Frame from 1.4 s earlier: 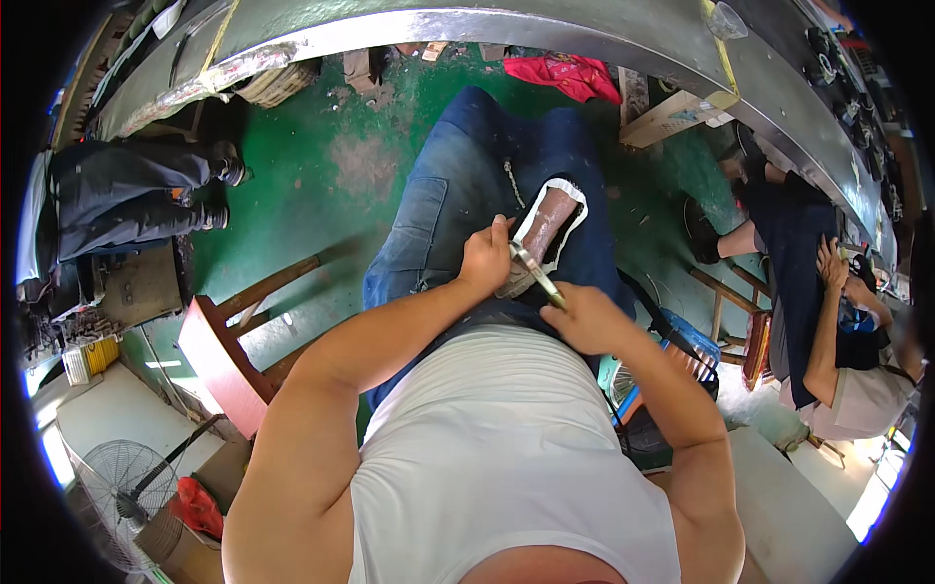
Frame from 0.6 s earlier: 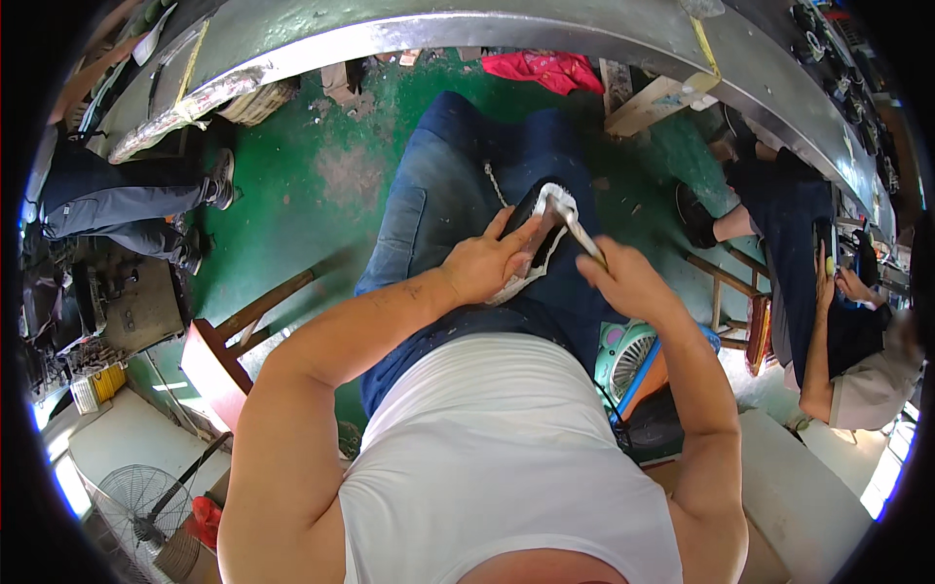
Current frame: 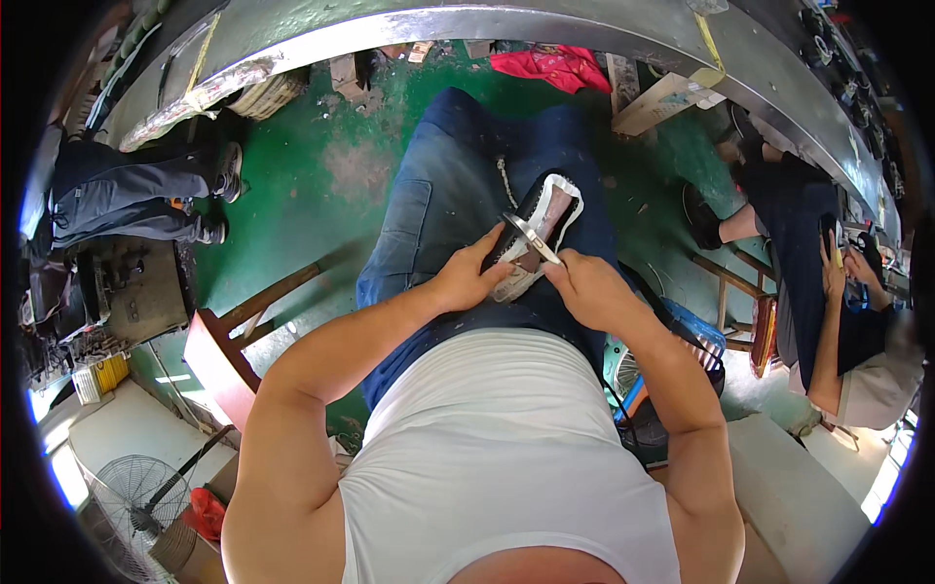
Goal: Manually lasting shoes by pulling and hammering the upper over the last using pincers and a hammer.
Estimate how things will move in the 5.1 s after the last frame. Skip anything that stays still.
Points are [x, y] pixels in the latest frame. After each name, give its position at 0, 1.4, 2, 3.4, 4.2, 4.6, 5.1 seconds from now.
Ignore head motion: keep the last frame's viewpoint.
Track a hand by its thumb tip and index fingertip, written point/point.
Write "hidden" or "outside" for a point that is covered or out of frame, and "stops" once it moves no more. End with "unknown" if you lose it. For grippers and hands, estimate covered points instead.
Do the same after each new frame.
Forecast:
metal lasting pincers with hammer head: [536, 244] [569, 251] [558, 230] [563, 207] [575, 288] [559, 312] [568, 262]
left hand: [509, 265]/[499, 222] [514, 210]/[504, 217] [510, 200]/[523, 205] [548, 219]/[520, 201] [548, 243]/[528, 200] [536, 248]/[509, 191] [530, 289]/[500, 204]
right hand: [547, 270]/[559, 267] [576, 286]/[579, 280] [577, 257]/[591, 258] [580, 218]/[592, 236] [585, 314]/[594, 307] [581, 328]/[592, 319] [574, 305]/[585, 301]

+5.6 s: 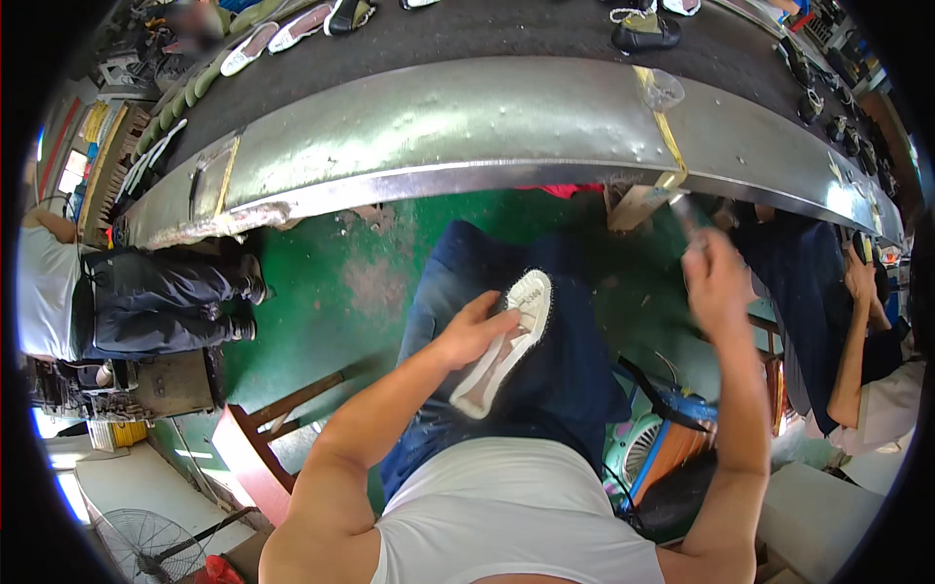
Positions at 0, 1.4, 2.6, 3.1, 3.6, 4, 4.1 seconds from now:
metal lasting pincers with hammer head: [690, 225] [726, 117] outside [572, 328] [599, 355] [584, 343] [563, 353]
black shoe on a last: [503, 343] [576, 21] [576, 21] [576, 21] hidden hidden hidden
black shoe on a last: hidden outside [327, 114] [343, 176] [530, 350] [513, 353] [507, 352]
black shoe on a last: hidden outside [287, 129] stops
left hand: [516, 309]/[511, 298] outside [302, 179]/[274, 178] [336, 230]/[374, 219] [518, 376]/[501, 319] [519, 322]/[512, 268] [509, 324]/[505, 275]
right hand: [686, 251]/[700, 231] [733, 149]/[750, 147] outside [582, 332]/[574, 346] [590, 361]/[588, 362] [577, 377]/[578, 367] [562, 385]/[564, 374]

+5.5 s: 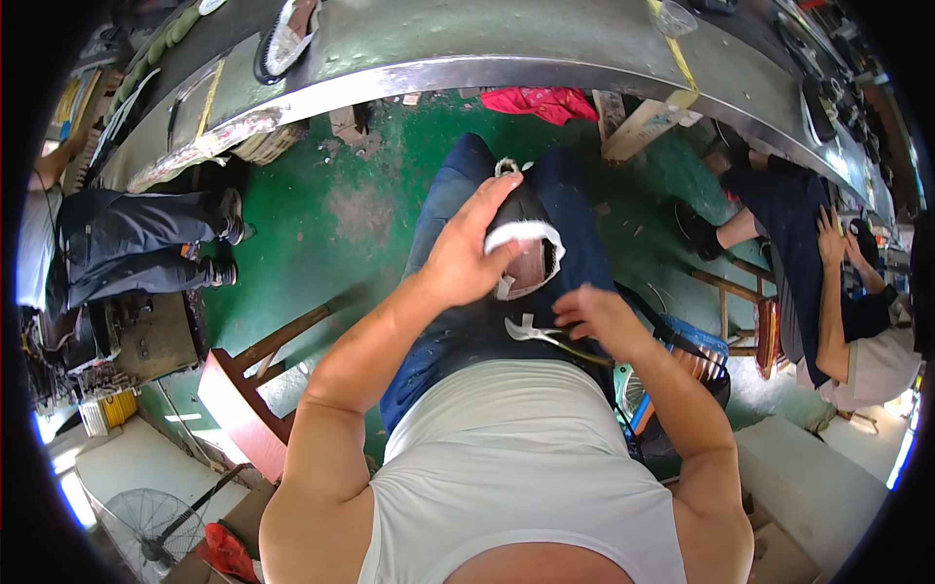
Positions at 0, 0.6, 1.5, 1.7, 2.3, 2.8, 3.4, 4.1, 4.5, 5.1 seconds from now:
metal lasting pincers with hammer head: [549, 337] [549, 337] [549, 337] [549, 337] [549, 337] [549, 337] [561, 342] [575, 313] [557, 302] [548, 288]
black shoe on a last: [522, 242] [559, 297] [535, 288] [536, 282] [530, 272] [536, 255] [529, 217] [534, 270] [542, 269] [519, 256]
left hand: [517, 245]/[510, 178] [553, 328]/[574, 261] [538, 214]/[544, 252] [536, 203]/[548, 236] [539, 192]/[555, 229] [530, 212]/[543, 211] [526, 212]/[513, 188] [516, 300]/[522, 251] [528, 321]/[506, 256] [485, 252]/[486, 242]
right hand: [578, 293]/[559, 305] [564, 271]/[538, 275] [573, 275]/[570, 265] [553, 279]/[543, 244] [551, 259]/[542, 232] [538, 291]/[545, 222] [571, 364]/[576, 331] [597, 346]/[593, 338] [599, 315]/[582, 290] [573, 309]/[567, 278]

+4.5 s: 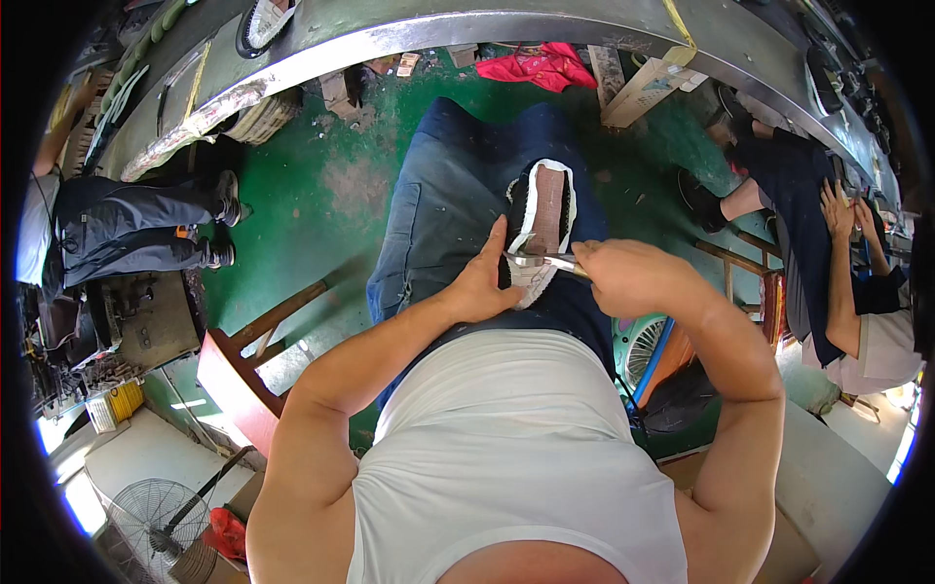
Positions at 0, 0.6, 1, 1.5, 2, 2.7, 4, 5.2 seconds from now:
metal lasting pincers with hammer head: [552, 263] [542, 249] [565, 233] [548, 192] [608, 245] [544, 242] [559, 253] [547, 234]
black shoe on a last: [538, 231] [516, 219] [535, 220] [528, 222] [528, 228] [525, 227] [532, 233] [525, 225]
left hand: [524, 285]/[501, 219] [478, 215]/[480, 205] [513, 239]/[510, 204] [522, 247]/[538, 215] [511, 256]/[485, 211] [511, 276]/[488, 215] [514, 233]/[506, 238] [510, 226]/[499, 189]
right hand: [598, 278]/[580, 252] [571, 272]/[564, 240] [588, 255]/[589, 238] [562, 224]/[578, 229] [592, 258]/[608, 256] [553, 269]/[566, 282] [577, 287]/[577, 281] [546, 265]/[546, 269]

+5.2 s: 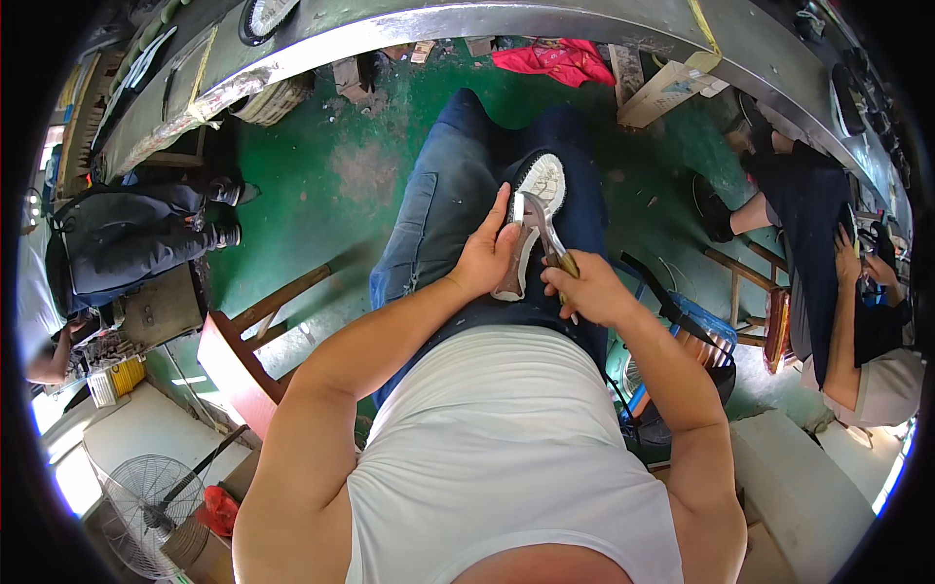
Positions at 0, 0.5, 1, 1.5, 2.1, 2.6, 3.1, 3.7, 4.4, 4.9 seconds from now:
metal lasting pincers with hammer head: [549, 239] [578, 200] [550, 226] [539, 288] [564, 311] [592, 238] [590, 226] [592, 205] [606, 230] [544, 232]
black shoe on a last: [529, 225] [531, 228] [527, 230] [530, 229] [536, 236] [523, 225] outside outside outside hidden
black shoe on a last: [267, 16] [267, 16] [267, 16] [267, 16] [267, 16] [267, 16] [267, 16] [267, 16] [467, 175] [500, 231]
left hand: [513, 226]/[504, 187] [522, 234]/[539, 203] [527, 232]/[515, 190] [532, 235]/[528, 198] [521, 285]/[504, 221] [528, 204]/[524, 192] outside outside [455, 114]/[451, 78] [493, 184]/[494, 150]
right hand: [548, 269]/[547, 273] [577, 223]/[578, 245] [559, 251]/[574, 250] [569, 309]/[573, 291] [587, 334]/[595, 325] [585, 263]/[585, 272] [596, 240]/[582, 255] [597, 218]/[581, 234] [595, 259]/[589, 259] [547, 274]/[535, 262]

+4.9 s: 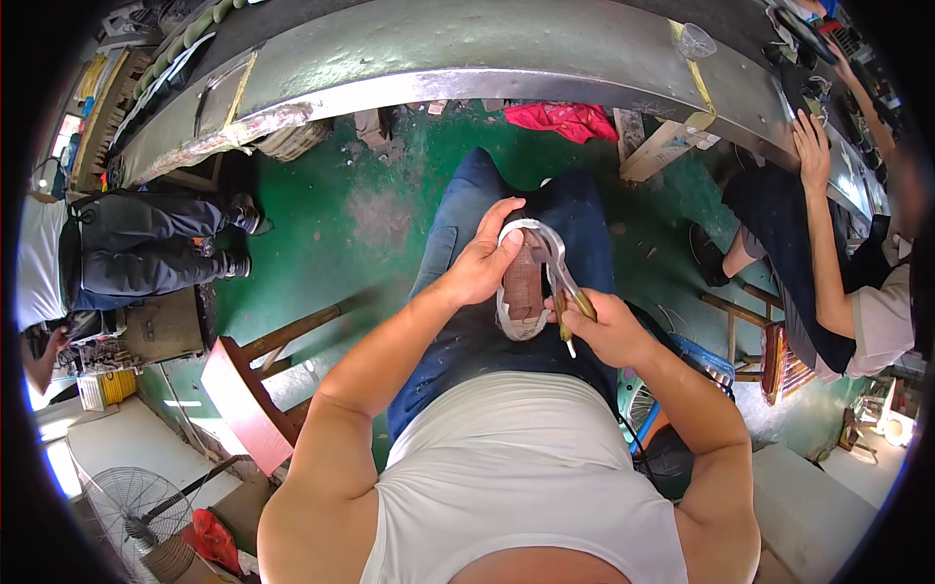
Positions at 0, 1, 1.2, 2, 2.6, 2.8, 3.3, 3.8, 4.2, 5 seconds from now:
metal lasting pincers with hammer head: [562, 277] [576, 291] [628, 268] [598, 234] [596, 253] [598, 296] [552, 310] [561, 300] [567, 293] [572, 249]
black shoe on a last: [522, 277] [520, 268] [535, 305] [536, 275] [543, 277] [545, 277] [551, 277] [549, 281] [541, 269] [548, 271]
left hand: [520, 234]/[520, 204] [522, 239]/[510, 198] [538, 337]/[536, 264] [537, 296]/[522, 241] [526, 296]/[542, 265] [533, 314]/[529, 263] [539, 317]/[530, 258] [511, 256]/[533, 266] [510, 255]/[513, 252] [538, 290]/[542, 250]
right hand: [566, 314]/[554, 305] [589, 321]/[589, 301] [592, 306]/[596, 284] [571, 271]/[579, 261] [588, 286]/[596, 280] [603, 327]/[607, 306] [580, 335]/[580, 322] [586, 327]/[591, 317] [578, 320]/[582, 298] [584, 270]/[597, 275]

